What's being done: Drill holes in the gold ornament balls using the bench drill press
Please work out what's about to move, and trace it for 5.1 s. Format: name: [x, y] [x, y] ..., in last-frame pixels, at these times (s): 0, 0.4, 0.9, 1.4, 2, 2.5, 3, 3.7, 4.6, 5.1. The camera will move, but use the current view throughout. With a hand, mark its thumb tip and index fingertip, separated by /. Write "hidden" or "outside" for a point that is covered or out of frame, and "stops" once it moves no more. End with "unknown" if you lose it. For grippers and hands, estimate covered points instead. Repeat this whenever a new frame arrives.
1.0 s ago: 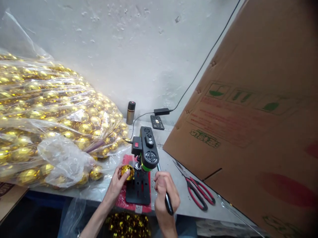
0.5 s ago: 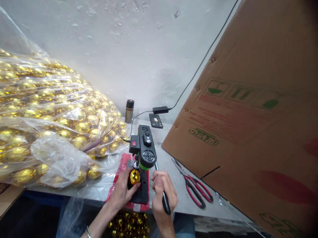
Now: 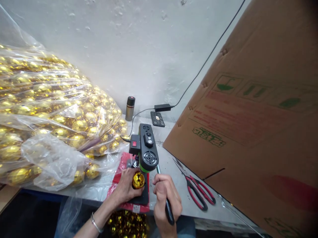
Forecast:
gold ornament ball: hidden hidden hidden hidden hidden hidden hidden [118, 152] [137, 179] [138, 178]
drill press lever with black grip: [165, 197] [164, 199] [163, 198] [162, 193] [156, 196] [172, 187] [163, 196] [162, 195] [165, 194] [167, 195]
left hand: [140, 187]/[141, 175] [140, 190]/[141, 175] [140, 190]/[141, 175] [141, 191]/[140, 177] [142, 190]/[141, 175] [141, 193]/[140, 175] [113, 149]/[116, 146] [122, 151]/[120, 149] [140, 185]/[139, 172] [142, 184]/[139, 173]
right hand: [162, 183]/[154, 194] [160, 188]/[151, 195] [160, 189]/[150, 196] [158, 189]/[149, 197] [154, 189]/[147, 195] [163, 171]/[156, 185] [159, 181]/[152, 193] [158, 181]/[151, 194] [161, 179]/[152, 190] [162, 178]/[152, 187]

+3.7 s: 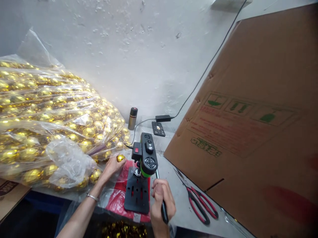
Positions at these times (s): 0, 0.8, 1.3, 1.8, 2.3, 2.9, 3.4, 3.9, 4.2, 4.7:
gold ornament ball: [120, 159] [139, 187] [139, 185] [140, 186] [140, 186] [140, 186] [140, 186] [140, 185] [140, 185] [139, 191]
drill press lever with black grip: [161, 198] [164, 195] [166, 196] [165, 199] [162, 201] [162, 201] [161, 201] [162, 200] [158, 202] [170, 190]
left hand: [124, 158]/[122, 157] [141, 193]/[140, 180] [142, 193]/[140, 181] [142, 196]/[143, 182] [141, 197]/[142, 183] [141, 197]/[142, 184] [141, 197]/[142, 184] [141, 196]/[142, 184] [141, 196]/[142, 184] [140, 203]/[142, 185]
right hand: [158, 185]/[152, 197] [160, 182]/[153, 192] [161, 181]/[152, 190] [161, 185]/[152, 196] [160, 189]/[151, 200] [159, 190]/[150, 197] [160, 190]/[150, 198] [159, 191]/[151, 201] [154, 196]/[146, 200] [162, 177]/[156, 188]

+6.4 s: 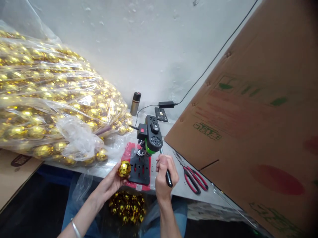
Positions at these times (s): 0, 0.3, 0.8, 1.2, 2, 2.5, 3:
gold ornament ball: [125, 170] [125, 168] [134, 160] [138, 162] [141, 165] stops
left hand: [124, 159]/[126, 166] [127, 162]/[127, 164] [136, 157]/[132, 155] [140, 167]/[137, 156] [142, 172]/[141, 159] stops
right hand: [163, 158]/[156, 164] [164, 158]/[155, 164] [163, 158]/[156, 165] [165, 155]/[158, 163] [162, 163]/[155, 171] [162, 164]/[154, 171] [161, 166]/[154, 172]

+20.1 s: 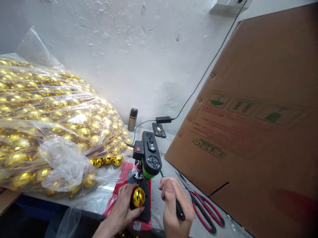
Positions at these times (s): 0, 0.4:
drill press lever with black grip: [173, 196] [168, 204]
left hand: [140, 212]/[139, 189] [119, 165]/[119, 161]
right hand: [165, 185]/[159, 197] [164, 191]/[156, 206]

